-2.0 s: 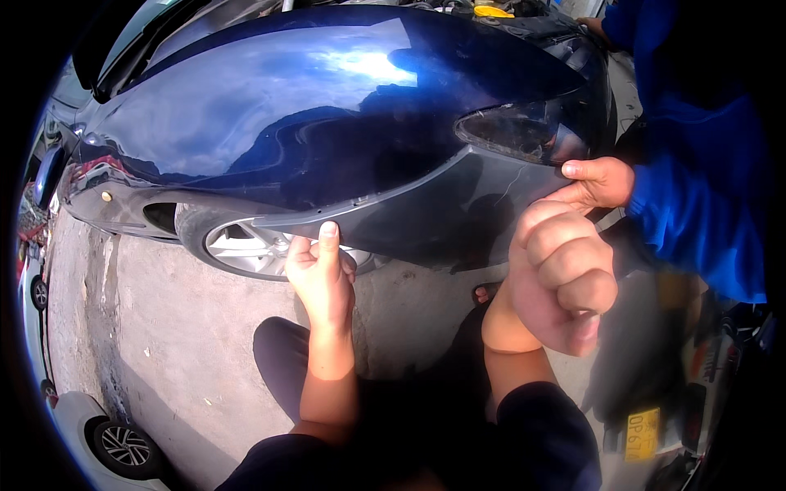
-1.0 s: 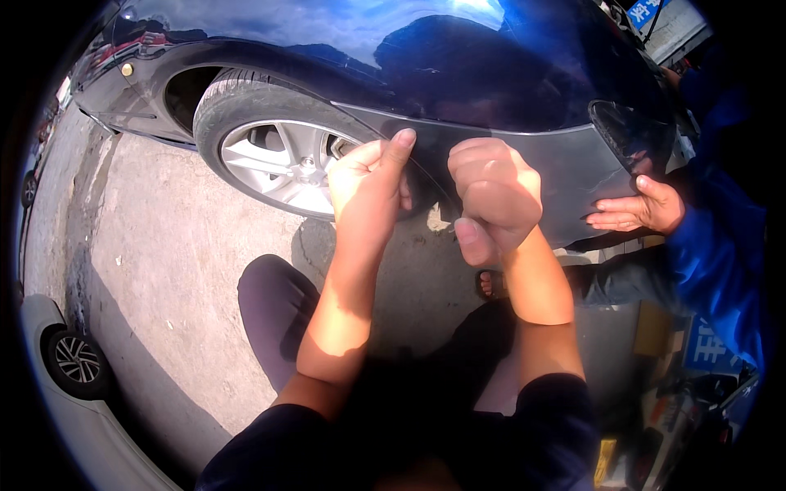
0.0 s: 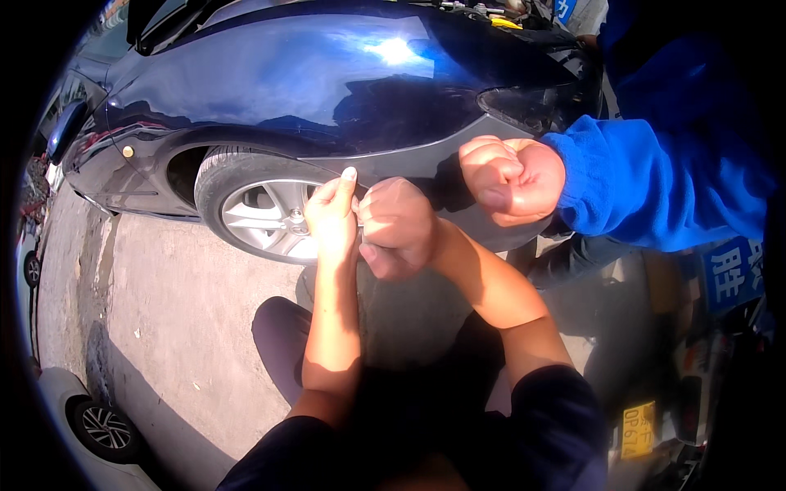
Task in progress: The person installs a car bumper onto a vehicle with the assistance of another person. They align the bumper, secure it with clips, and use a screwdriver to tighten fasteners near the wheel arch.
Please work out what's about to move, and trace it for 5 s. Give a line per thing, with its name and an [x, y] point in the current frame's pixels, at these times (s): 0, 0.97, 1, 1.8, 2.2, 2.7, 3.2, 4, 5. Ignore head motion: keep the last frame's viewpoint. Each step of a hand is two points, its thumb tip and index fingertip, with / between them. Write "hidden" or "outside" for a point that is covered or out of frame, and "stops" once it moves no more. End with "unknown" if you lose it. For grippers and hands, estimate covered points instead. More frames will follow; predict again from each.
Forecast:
gray car bumper: [448, 178] [462, 190] [460, 188] [458, 186] [468, 184] [483, 207] [458, 181] [477, 201] [477, 201]
short black-handled screwdriver: hidden hidden hidden hidden hidden hidden hidden [381, 244] [477, 301]
left hand: [351, 173]/[356, 192] [360, 153]/[339, 164] [360, 151]/[338, 161] [349, 154]/[332, 150] [353, 159]/[330, 150] [355, 155]/[338, 149] [361, 155]/[340, 143] [341, 201]/[347, 211] [397, 278]/[394, 263]
right hand: [368, 242]/[384, 239] [368, 198]/[387, 196] [370, 201]/[389, 199] [420, 213]/[430, 234] [420, 219]/[425, 243] [433, 213]/[447, 230] [429, 219]/[443, 230] [397, 255]/[391, 238] [478, 312]/[474, 298]

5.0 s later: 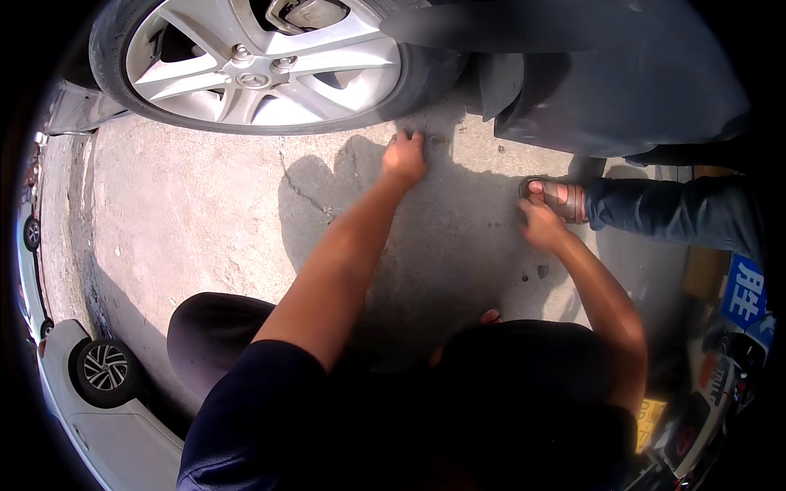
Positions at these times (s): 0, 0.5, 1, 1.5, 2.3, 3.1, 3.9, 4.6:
short black-handled screwdriver: [524, 211] [513, 133] [494, 147] [519, 170] [521, 279] [506, 302] [523, 274] [545, 276]
left hand: [416, 158]/[415, 136] [416, 163]/[420, 143] [429, 152]/[434, 134] [454, 136]/[468, 125] [367, 158]/[374, 143] [328, 179]/[328, 170] [294, 184]/[290, 181] [460, 188]/[457, 180]
right hand: [523, 227]/[520, 205] [506, 138]/[511, 125] [494, 151]/[491, 139] [515, 174]/[515, 165] [519, 285]/[520, 274] [504, 299]/[509, 291] [518, 270]/[520, 261] [538, 276]/[538, 272]

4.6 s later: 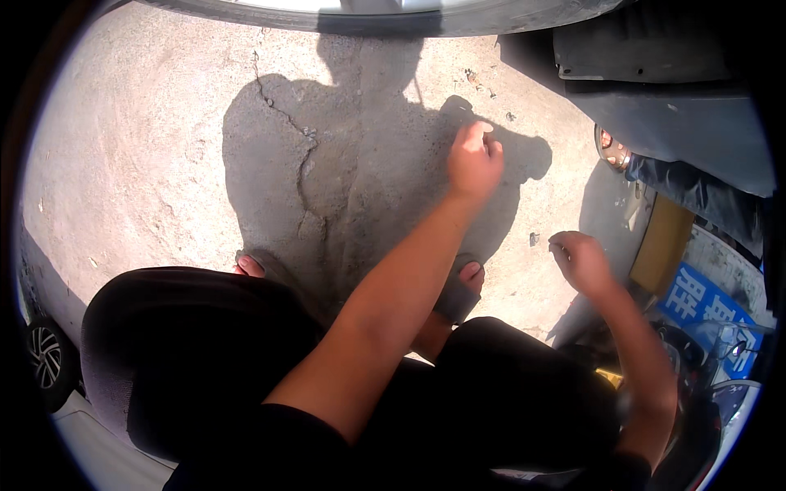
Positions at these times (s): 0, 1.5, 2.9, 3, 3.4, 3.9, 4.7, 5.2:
short black-handled screwdriver: [561, 250] hidden [552, 240] [551, 239] [536, 237] [532, 242] stops
small screws and clips: hidden hidden [464, 70] [476, 72] [487, 92] [506, 110] [494, 143] [500, 149]
left hand: [485, 139]/[483, 129] [438, 133]/[438, 131] [464, 68]/[467, 74] [475, 64]/[481, 68] [482, 75]/[494, 84] [497, 97]/[504, 104] [488, 137]/[490, 138] [493, 143]/[497, 143]
right hand: [555, 249]/[555, 245] [533, 58]/[538, 51] [550, 247]/[554, 234] [547, 243]/[551, 230] [535, 250]/[536, 237] [527, 248]/[529, 237] stops

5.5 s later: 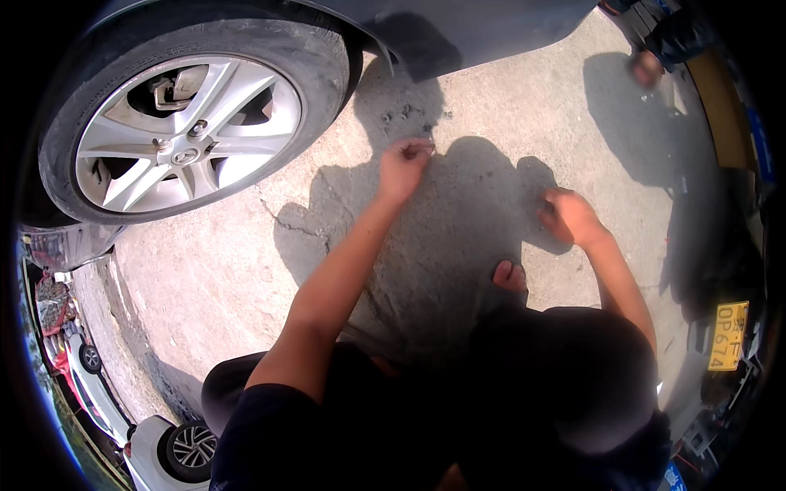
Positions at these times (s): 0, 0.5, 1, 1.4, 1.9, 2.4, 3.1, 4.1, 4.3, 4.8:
short black-handled screwdriver: [548, 206] [558, 212] [564, 213] [569, 213] [554, 213] [625, 437] hidden hidden hidden hidden
small screws and clips: [424, 150] hidden hidden hidden [461, 193] [247, 407] hidden hidden hidden hidden
left hand: [429, 151]/[428, 142] [397, 134]/[404, 129] [410, 118]/[413, 106] [432, 106]/[435, 95] [461, 189]/[465, 187] [234, 393]/[245, 382] [101, 398]/[107, 380] unknown
right hand: [545, 213]/[547, 202] [554, 220]/[555, 207] [564, 223]/[566, 212] [570, 229]/[572, 218] [553, 217]/[555, 208] [617, 444]/[616, 429] outside outside outside [640, 485]/[636, 487]

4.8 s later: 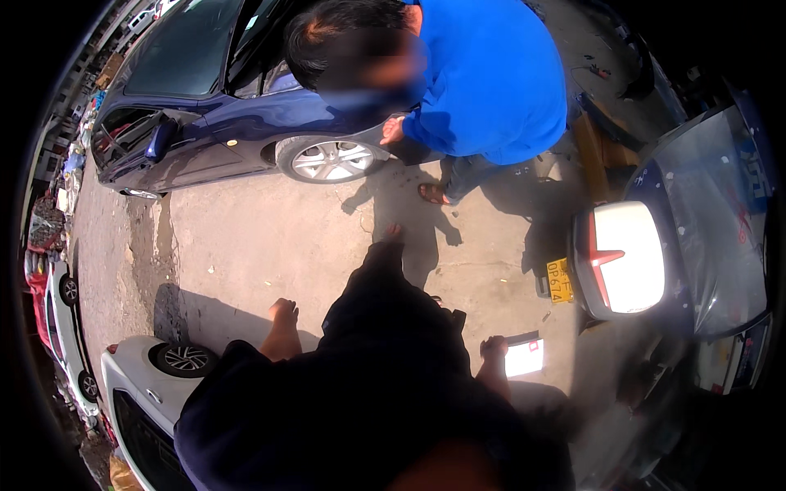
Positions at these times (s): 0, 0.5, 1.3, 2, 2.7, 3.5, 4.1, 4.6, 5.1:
left hand: [282, 300]/[284, 298] [280, 316]/[276, 317] [284, 281]/[284, 282] [261, 280]/[262, 281] [253, 287]/[256, 287] [381, 149]/[386, 152] [333, 203]/[339, 206] [362, 165]/[362, 168] [399, 132]/[396, 136]
right hand: [498, 337]/[494, 335] [464, 331]/[470, 328] [445, 404]/[439, 400] [421, 378]/[419, 378] [479, 336]/[480, 325] [471, 356]/[469, 357] [460, 335]/[458, 334] [527, 242]/[526, 242] [560, 158]/[555, 159]

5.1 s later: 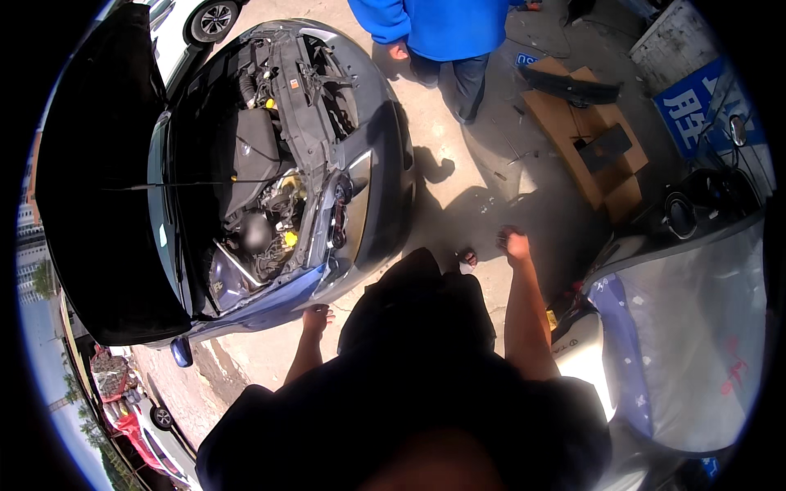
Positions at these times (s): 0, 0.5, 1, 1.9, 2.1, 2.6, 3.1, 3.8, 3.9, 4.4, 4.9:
left hand: [327, 306]/[327, 306] [363, 189]/[360, 190] [374, 131]/[377, 133] [349, 14]/[348, 20] [361, 20]/[361, 23] outside outside outside outside outside outside
right hand: [505, 229]/[501, 227] [554, 265]/[551, 266] [566, 183]/[562, 191] [539, 77]/[536, 80] [526, 98]/[523, 101] [504, 43]/[501, 47] [516, 22]/[515, 24] outside outside [534, 27]/[531, 28] [601, 39]/[600, 39]

